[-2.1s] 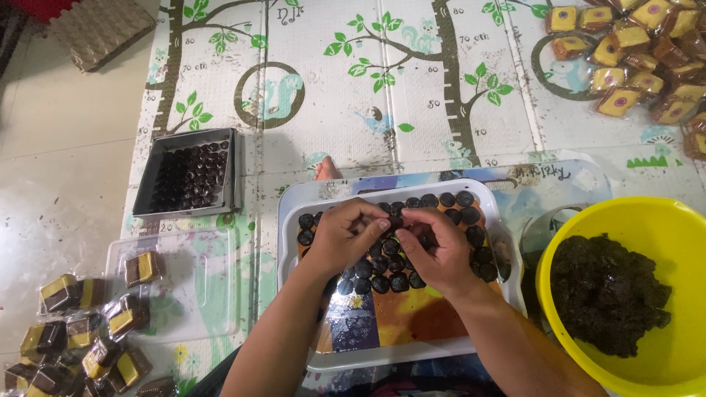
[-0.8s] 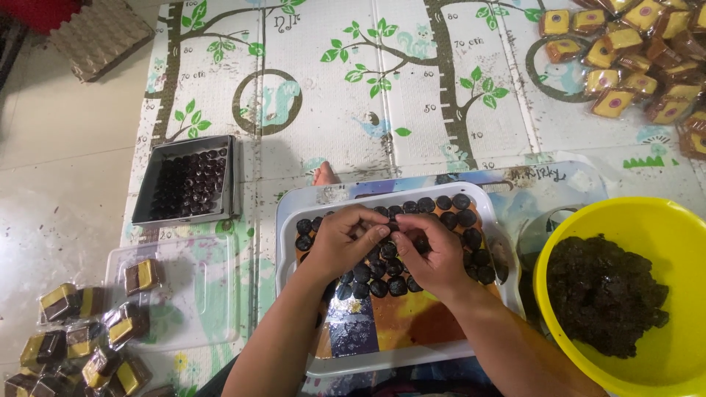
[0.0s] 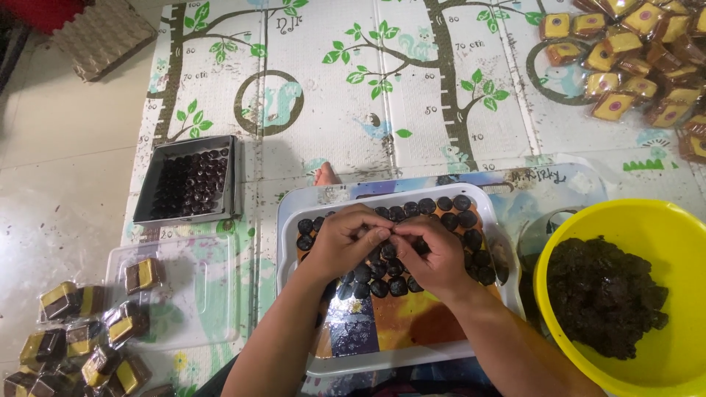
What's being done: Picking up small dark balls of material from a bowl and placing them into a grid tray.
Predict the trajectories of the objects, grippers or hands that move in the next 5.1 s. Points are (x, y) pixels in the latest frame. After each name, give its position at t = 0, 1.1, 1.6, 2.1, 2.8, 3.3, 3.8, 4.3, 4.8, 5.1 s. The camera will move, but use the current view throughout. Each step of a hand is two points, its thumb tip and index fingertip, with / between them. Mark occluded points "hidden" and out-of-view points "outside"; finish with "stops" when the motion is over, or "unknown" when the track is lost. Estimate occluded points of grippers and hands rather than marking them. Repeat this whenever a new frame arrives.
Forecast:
left hand: (387, 231)/(389, 225) (386, 229)/(391, 212) (386, 231)/(387, 211) (386, 234)/(387, 227) (387, 238)/(383, 235) (390, 240)/(386, 237) (384, 231)/(381, 234) (378, 221)/(381, 226) (382, 231)/(386, 211) (383, 232)/(387, 218)
right hand: (396, 236)/(394, 228) (398, 233)/(398, 220) (399, 233)/(397, 219) (400, 235)/(394, 222) (403, 230)/(395, 221) (402, 231)/(399, 220) (402, 233)/(397, 221) (407, 231)/(403, 221) stops

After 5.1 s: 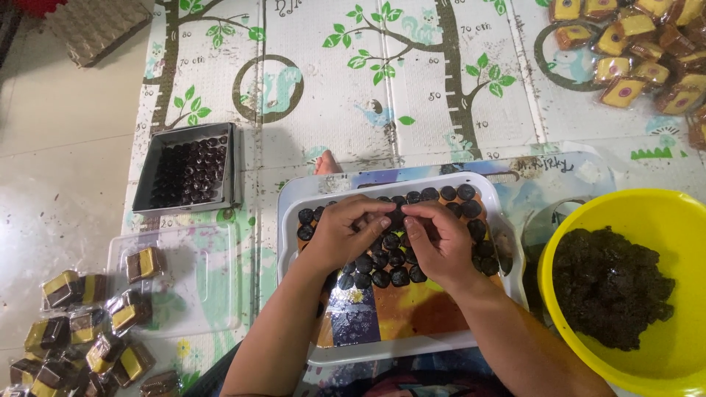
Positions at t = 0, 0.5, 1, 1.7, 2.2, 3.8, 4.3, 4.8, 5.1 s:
small dark dough ball: (396, 217) (396, 219) (361, 280) (336, 308) (324, 302) (324, 308) stops
left hand: (385, 221)/(390, 207) (386, 224)/(390, 206) (369, 208)/(369, 188) (360, 205)/(366, 194) (359, 205)/(365, 195) (365, 212)/(366, 197) (362, 210)/(368, 195) (359, 216)/(362, 202) (369, 220)/(370, 207)
right hand: (413, 218)/(405, 210) (413, 218)/(401, 208) (375, 287)/(368, 277) (337, 324)/(336, 300) (329, 309)/(329, 297) outside/(417, 395) unknown

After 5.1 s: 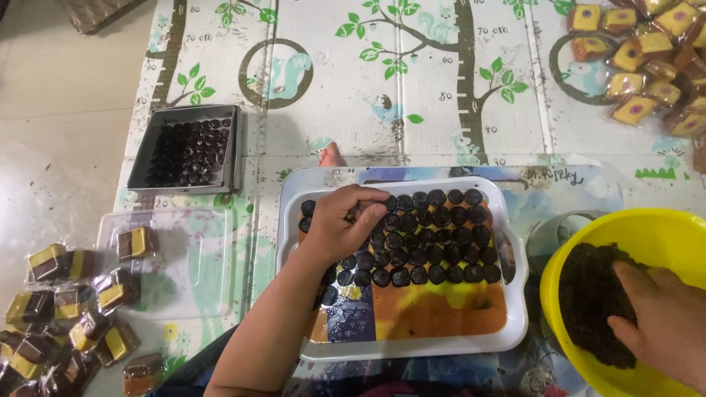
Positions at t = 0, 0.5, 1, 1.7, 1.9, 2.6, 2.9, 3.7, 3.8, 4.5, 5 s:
small dark dough ball: hidden hidden hidden hidden hidden hidden hidden (600, 302) (536, 307) (402, 230) (399, 222)
left hand: (381, 211)/(383, 198) (380, 212)/(383, 201) (383, 213)/(385, 202) (385, 213)/(387, 202) (386, 214)/(388, 203) (387, 215)/(389, 204) (387, 214)/(390, 203) (385, 217)/(389, 206) (385, 218)/(389, 207) (385, 214)/(392, 204) (390, 223)/(406, 216)
right hand: (618, 323)/(625, 277) (580, 311)/(587, 289) (566, 320)/(564, 285) (584, 325)/(577, 305) (606, 338)/(584, 325) (581, 341)/(585, 326) (600, 320)/(586, 290) (573, 303)/(568, 268) (513, 310)/(501, 277) (408, 232)/(402, 225) (393, 231)/(391, 207)

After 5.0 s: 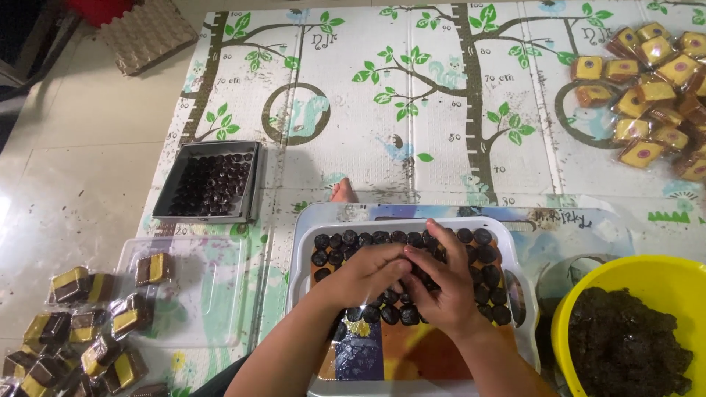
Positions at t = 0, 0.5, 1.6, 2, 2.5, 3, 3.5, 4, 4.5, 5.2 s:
left hand: (403, 267)/(419, 261) (403, 271)/(413, 247) (418, 287)/(426, 267) (416, 275)/(401, 285) (412, 264)/(426, 250) (410, 264)/(423, 258) (416, 281)/(419, 269) (415, 281)/(417, 273) (413, 280)/(422, 246) (407, 265)/(409, 277)
right hand: (405, 274)/(405, 251) (415, 276)/(418, 255) (646, 339)/(670, 331) (600, 352)/(607, 338) (651, 367)/(673, 366) (471, 377)/(474, 356) (498, 374)/(496, 369) (497, 372)/(500, 365) (411, 297)/(424, 250) (403, 277)/(404, 251)

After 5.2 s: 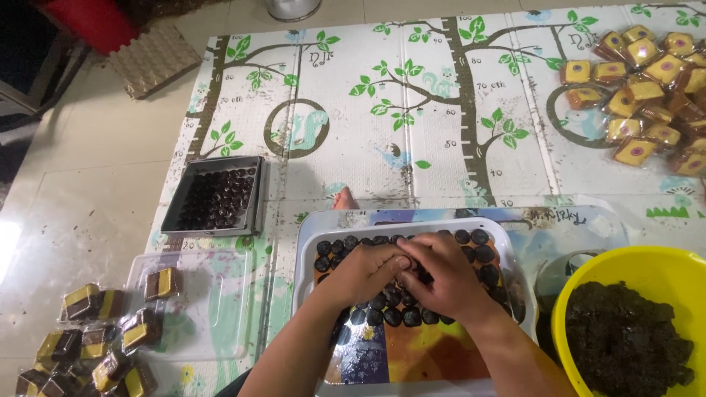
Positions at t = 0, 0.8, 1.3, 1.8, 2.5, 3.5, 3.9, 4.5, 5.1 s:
small dark dough ball: (410, 262) (398, 264) (396, 266) (398, 267) (395, 269) (402, 269) stops
left hand: (402, 258)/(405, 270) (404, 270)/(398, 263) (406, 276)/(397, 278) (407, 282)/(406, 278) (408, 287)/(399, 281) (402, 283)/(405, 275) (403, 276)/(412, 271) (405, 283)/(404, 279) (404, 282)/(409, 276)
right hand: (399, 270)/(399, 245) (401, 270)/(394, 245) (400, 273)/(390, 256) (399, 282)/(402, 260) (404, 284)/(401, 264) (406, 283)/(402, 260) (407, 281)/(408, 258) (405, 281)/(403, 258) (401, 283)/(404, 258)

